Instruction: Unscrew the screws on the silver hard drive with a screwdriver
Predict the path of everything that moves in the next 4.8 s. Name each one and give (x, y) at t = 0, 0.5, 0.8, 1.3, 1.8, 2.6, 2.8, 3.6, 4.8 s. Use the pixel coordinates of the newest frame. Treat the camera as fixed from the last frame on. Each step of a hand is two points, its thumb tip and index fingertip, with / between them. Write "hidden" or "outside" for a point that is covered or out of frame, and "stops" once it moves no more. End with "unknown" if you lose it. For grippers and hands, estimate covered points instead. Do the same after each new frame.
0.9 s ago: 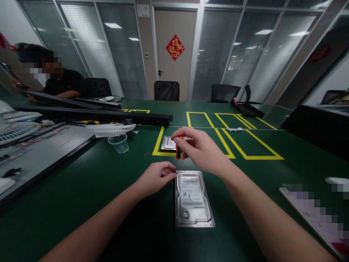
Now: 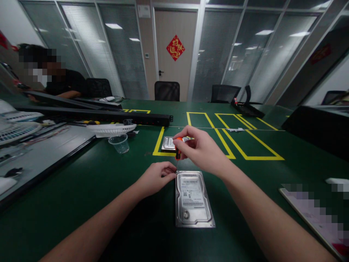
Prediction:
right hand: (174, 141)/(175, 142) (177, 137)/(172, 141) (173, 142)/(175, 143) (172, 143)/(178, 143) (174, 147)/(171, 143) (172, 148)/(175, 142) (173, 148)/(168, 143) (171, 149)/(172, 143) (175, 145)/(170, 142)

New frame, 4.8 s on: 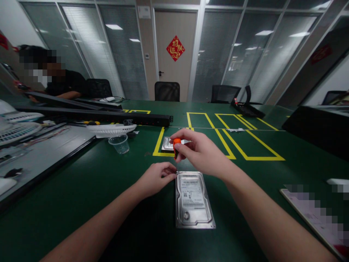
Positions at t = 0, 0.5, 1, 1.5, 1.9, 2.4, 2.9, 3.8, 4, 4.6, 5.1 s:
orange and black screwdriver: (177, 150) (178, 150) (177, 149) (178, 149) (178, 150) (177, 149) (180, 151) (187, 157) (186, 158) (185, 156) (187, 159)
left hand: (178, 177)/(179, 174) (178, 176)/(179, 174) (178, 177)/(178, 174) (178, 176)/(179, 174) (177, 177)/(178, 174) (178, 177)/(178, 174) (178, 177)/(179, 174) (183, 183)/(183, 179) (183, 184)/(183, 179) (183, 183)/(183, 179) (184, 187)/(185, 181)
right hand: (175, 145)/(170, 143) (172, 150)/(175, 143) (175, 143)/(173, 143) (175, 142)/(170, 145) (170, 146)/(179, 146) (178, 140)/(169, 141) (182, 146)/(174, 138) (186, 156)/(184, 145) (186, 155)/(182, 142) (190, 152)/(182, 141) (186, 159)/(183, 146)

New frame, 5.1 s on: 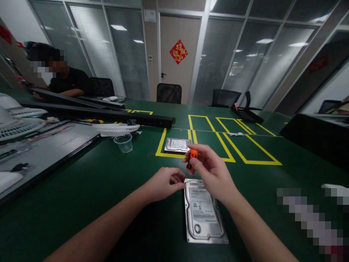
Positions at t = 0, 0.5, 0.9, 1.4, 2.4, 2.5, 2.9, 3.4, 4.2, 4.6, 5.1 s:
right hand: (191, 160)/(188, 148) (191, 160)/(196, 146) (191, 159)/(198, 150) (194, 157)/(194, 146) (198, 156)/(192, 144) (196, 156)/(193, 146) (199, 155)/(192, 144) (196, 157)/(192, 149) (200, 155)/(193, 145) (199, 156)/(193, 145) (198, 156)/(195, 147)

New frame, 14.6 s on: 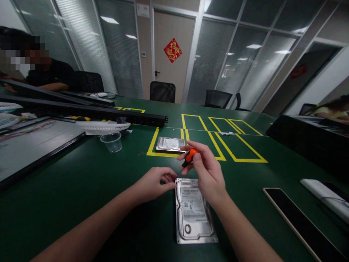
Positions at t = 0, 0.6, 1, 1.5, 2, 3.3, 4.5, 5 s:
right hand: (194, 154)/(187, 145) (186, 158)/(189, 150) (188, 156)/(192, 149) (188, 157)/(191, 148) (193, 154)/(188, 146) (190, 156)/(185, 144) stops

